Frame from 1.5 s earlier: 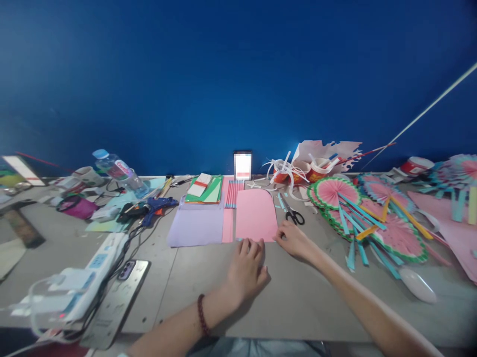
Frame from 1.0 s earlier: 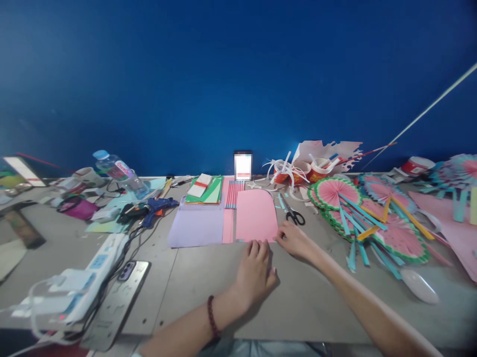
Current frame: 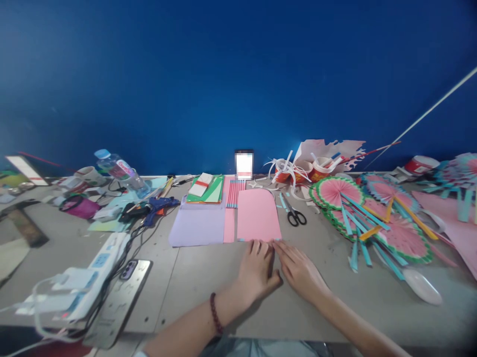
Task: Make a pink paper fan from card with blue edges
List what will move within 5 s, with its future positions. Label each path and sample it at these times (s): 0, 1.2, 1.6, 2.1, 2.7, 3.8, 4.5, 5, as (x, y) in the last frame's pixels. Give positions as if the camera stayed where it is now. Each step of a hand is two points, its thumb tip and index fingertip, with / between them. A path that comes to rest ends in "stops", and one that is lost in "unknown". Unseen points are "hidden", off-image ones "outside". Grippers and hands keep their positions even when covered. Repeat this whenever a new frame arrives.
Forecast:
pink card sheet with blue edge: (258, 215) (259, 214) (258, 214) (259, 215) (249, 214) (265, 242) (269, 231) (263, 234)
left hand: (277, 272)/(276, 248) (253, 266)/(256, 242) (252, 264)/(255, 241) (242, 241)/(244, 239) (231, 216)/(218, 202) (259, 204)/(260, 210) (266, 199)/(261, 200) (268, 198)/(261, 202)
right hand: (286, 261)/(270, 245) (286, 260)/(271, 244) (286, 261)/(269, 244) (285, 255)/(273, 244) (275, 228)/(265, 219) (266, 203)/(262, 207) stops

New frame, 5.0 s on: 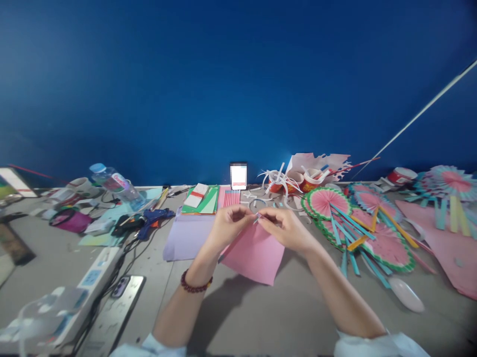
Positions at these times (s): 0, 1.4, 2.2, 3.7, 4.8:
pink card sheet with blue edge: (255, 252) (257, 252) (258, 252) (261, 249) (259, 238)
left hand: (259, 217)/(253, 219) (256, 220)/(254, 231) (260, 222)/(245, 235) (258, 223)/(243, 235) (249, 215)/(232, 227)
right hand: (260, 219)/(256, 225) (260, 215)/(258, 218) (262, 213)/(263, 220) (264, 214)/(263, 218) (268, 205)/(268, 208)

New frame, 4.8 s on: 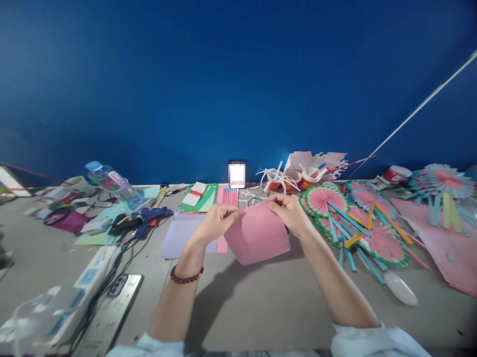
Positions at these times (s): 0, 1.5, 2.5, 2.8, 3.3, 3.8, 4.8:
pink card sheet with blue edge: (256, 234) (251, 236) (258, 288) stops
left hand: (247, 211)/(230, 224) (234, 211)/(238, 206) (247, 264)/(249, 248) (247, 263)/(249, 250) (246, 265)/(247, 250) (246, 270)/(247, 250) (245, 274)/(244, 254)
right hand: (265, 202)/(265, 205) (263, 205)/(260, 206) (261, 265)/(250, 251) (261, 263)/(253, 247) (262, 263)/(252, 248) (262, 264)/(252, 249) (250, 260)/(242, 251)

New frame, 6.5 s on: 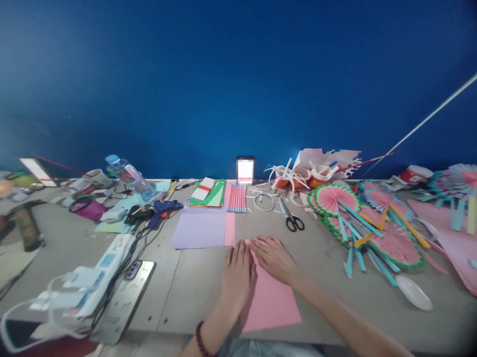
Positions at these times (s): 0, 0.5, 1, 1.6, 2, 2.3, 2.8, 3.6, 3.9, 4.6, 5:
right hand: (257, 254)/(247, 244) (260, 255)/(246, 243) (260, 255)/(246, 243) (260, 254)/(246, 242) (263, 251)/(254, 241) (271, 247)/(263, 239) (274, 246)/(266, 239) (271, 256)/(262, 242) (271, 257)/(263, 242) (267, 255)/(259, 242) (267, 256)/(259, 242)

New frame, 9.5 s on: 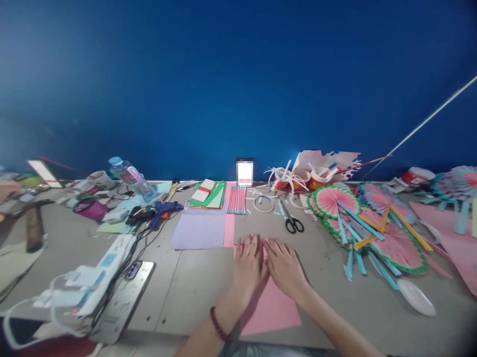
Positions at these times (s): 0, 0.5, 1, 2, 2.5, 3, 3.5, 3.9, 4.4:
left hand: (264, 258)/(263, 239) (259, 255)/(258, 240) (249, 254)/(249, 241) (238, 257)/(241, 243) (240, 258)/(242, 244) (233, 259)/(236, 246) (248, 262)/(249, 244) (247, 263)/(253, 247) (241, 246)/(252, 239)
right hand: (270, 256)/(262, 241) (270, 255)/(263, 241) (270, 255)/(262, 241) (270, 256)/(263, 241) (270, 256)/(263, 242) (271, 256)/(263, 242) (272, 256)/(263, 242) (270, 257)/(265, 243) (277, 248)/(269, 241)

